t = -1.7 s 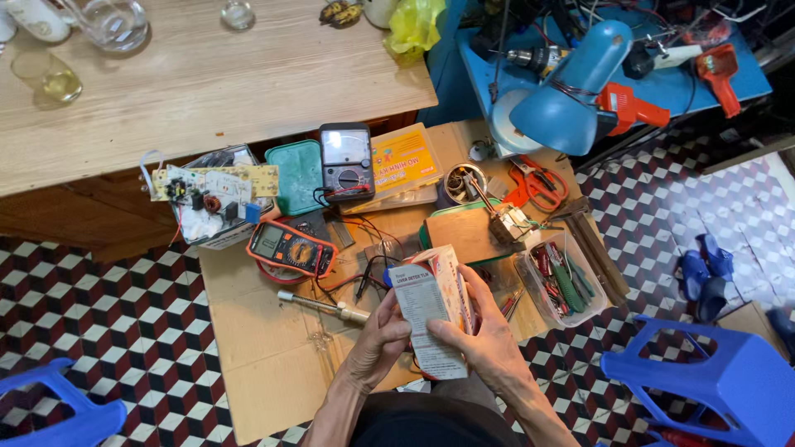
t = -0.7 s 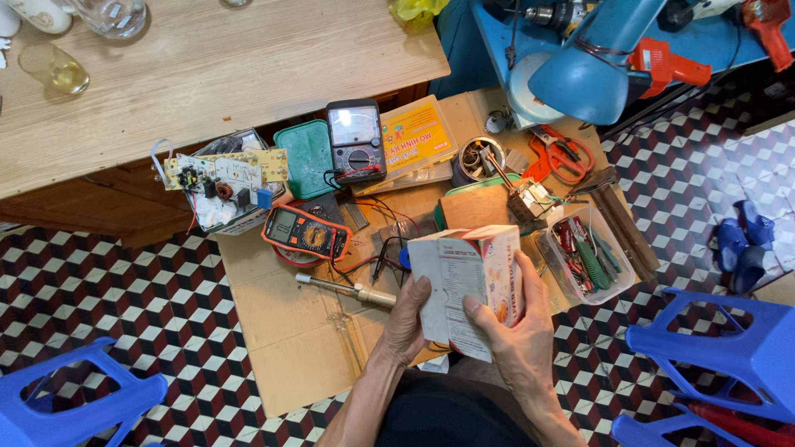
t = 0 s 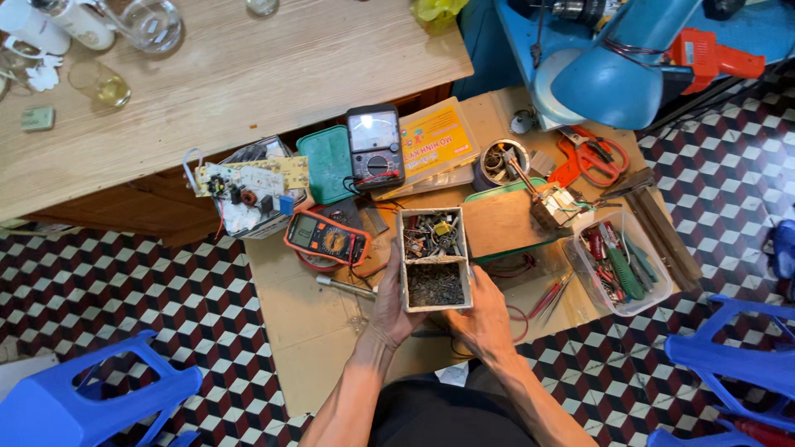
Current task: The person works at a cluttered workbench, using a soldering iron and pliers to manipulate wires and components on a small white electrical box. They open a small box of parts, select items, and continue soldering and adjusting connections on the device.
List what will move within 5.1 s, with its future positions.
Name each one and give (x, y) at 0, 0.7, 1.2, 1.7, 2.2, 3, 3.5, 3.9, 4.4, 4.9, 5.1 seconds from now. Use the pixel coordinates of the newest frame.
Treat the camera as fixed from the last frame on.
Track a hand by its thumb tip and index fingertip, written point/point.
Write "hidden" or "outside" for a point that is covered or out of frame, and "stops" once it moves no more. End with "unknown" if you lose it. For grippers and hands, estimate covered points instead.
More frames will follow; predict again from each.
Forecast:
two-compartment cardboard parts box: (435, 260) (500, 226) (496, 220) (496, 219) (497, 223) (500, 223) (499, 222) (496, 227) stops
left hand: (393, 247)/(429, 239) (466, 221)/(458, 214) (477, 215)/(473, 195) (487, 212)/(476, 192) (479, 207)/(478, 196) (487, 215)/(485, 206) (490, 217)/(467, 181) (481, 213)/(469, 191) (473, 206)/(465, 195) (478, 217)/(475, 192) (477, 212)/(475, 189)
right hand: (448, 304)/(459, 276) (535, 249)/(529, 230) (527, 244)/(523, 234) stops

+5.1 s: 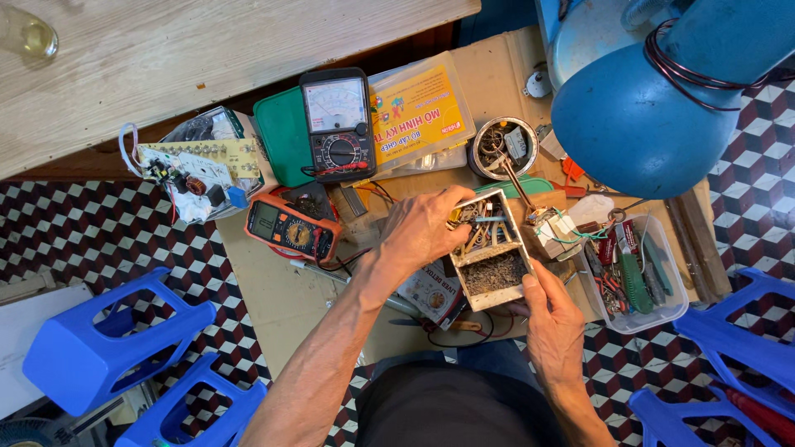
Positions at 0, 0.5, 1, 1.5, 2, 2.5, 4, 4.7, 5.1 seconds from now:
left hand: (467, 225)/(469, 194) (477, 237)/(471, 197) (464, 225)/(478, 191) (496, 224)/(475, 192) (479, 230)/(470, 177) (494, 263)/(478, 199) (498, 254)/(489, 221) (491, 253)/(501, 222) (493, 251)/(470, 203)

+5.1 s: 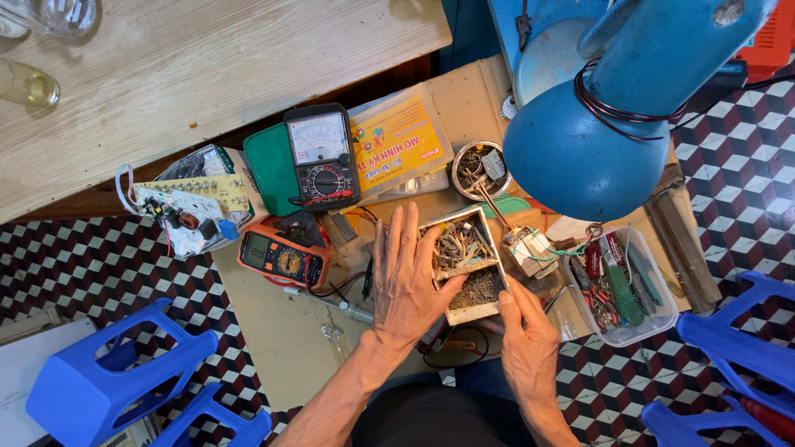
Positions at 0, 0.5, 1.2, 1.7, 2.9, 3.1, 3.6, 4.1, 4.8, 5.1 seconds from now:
two-compartment cardboard parts box: (465, 266) (464, 263) (479, 270) (286, 350) stops
purple and white tin can of parts: (481, 171) (481, 171) (481, 171) (481, 171) (481, 171) (481, 171) hidden hidden (559, 161) (600, 159)
left hand: (463, 276)/(437, 230) (458, 280)/(447, 236) (449, 296)/(426, 238) (273, 389)/(250, 369) (421, 345)/(412, 313) (409, 355)/(393, 331) (454, 369)/(426, 351) (473, 370)/(455, 349) (491, 377)/(475, 355) (504, 369)/(490, 347)
right hand: (505, 295)/(500, 275) (504, 296)/(499, 275) (511, 311)/(509, 282) (337, 387)/(338, 370) (604, 242)/(604, 237) (539, 172)/(543, 165) (527, 158)/(520, 145) (547, 158)/(535, 145) (560, 181)/(543, 181) (628, 183)/(605, 185)

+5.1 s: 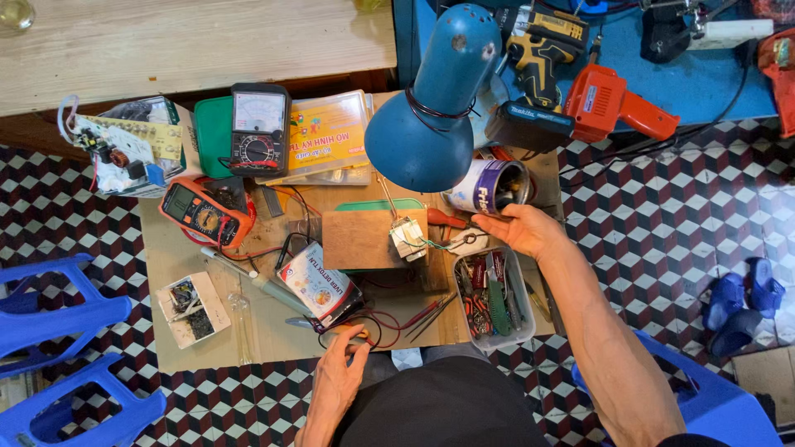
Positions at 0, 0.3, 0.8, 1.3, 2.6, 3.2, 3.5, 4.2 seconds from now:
purple and white tin can of parts: (489, 187) (528, 234) (490, 284) (489, 282) (485, 286) (486, 285) (493, 268) (481, 274)
small grey ribbed packet: hidden hidden (495, 292) (498, 290) (439, 310) (448, 313) hidden hidden
left hand: (364, 347)/(358, 328) (400, 338)/(399, 316) (469, 292)/(465, 267) (485, 293)/(473, 282) (431, 297)/(448, 308) (465, 292)/(450, 302) (467, 279)/(460, 253) (469, 301)/(463, 253)
right hand: (503, 208)/(489, 209) (547, 260)/(531, 257) (509, 286)/(516, 282) (512, 284)/(513, 279) (514, 287)/(513, 279) (517, 280)/(507, 283) (521, 268)/(507, 282) (507, 273)/(500, 281)

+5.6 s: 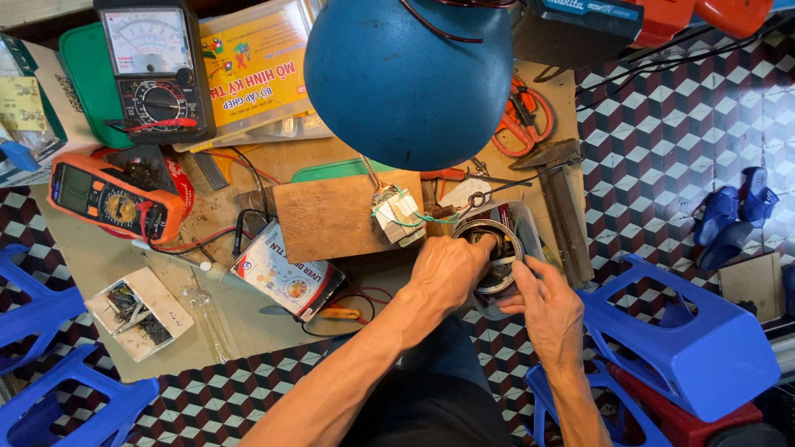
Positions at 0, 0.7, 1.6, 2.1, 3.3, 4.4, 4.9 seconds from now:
purple and white tin can of parts: (487, 255) (491, 255) (493, 245) stops
left hand: (481, 260)/(483, 247) (489, 289)/(480, 270) (514, 278)/(477, 217) (528, 280)/(481, 225) (526, 278)/(483, 239) (525, 281)/(486, 258) (532, 278)/(493, 258)
right hand: (519, 268)/(518, 259) (527, 272)/(514, 273) (528, 251)/(519, 267) stops

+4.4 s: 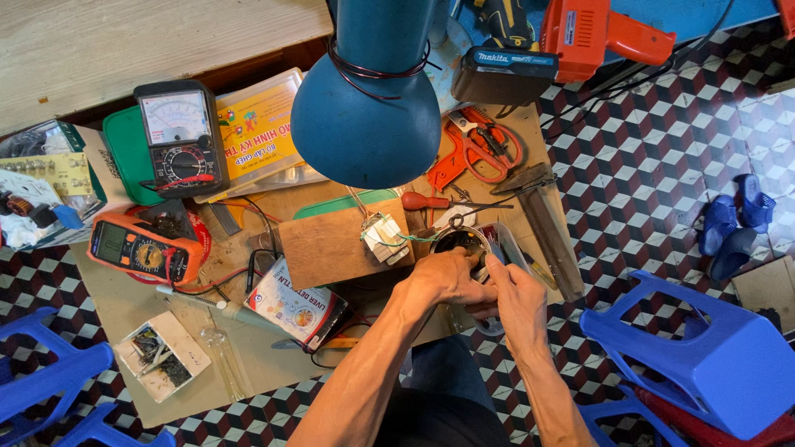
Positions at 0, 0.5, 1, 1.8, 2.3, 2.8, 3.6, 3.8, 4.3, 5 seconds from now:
left hand: (498, 292)/(466, 276) (502, 288)/(471, 275) (492, 290)/(469, 270) (461, 295)/(464, 272) (449, 292)/(452, 258) (452, 284)/(456, 247) (442, 260)/(441, 236) (436, 240)/(433, 224) unknown
right hand: (495, 261)/(488, 287) (494, 262)/(490, 287) (491, 259)/(484, 285) (488, 255)/(481, 286) (460, 242)/(460, 273) (475, 249)/(475, 273) (478, 280)/(482, 292) (485, 267)/(489, 275) unknown

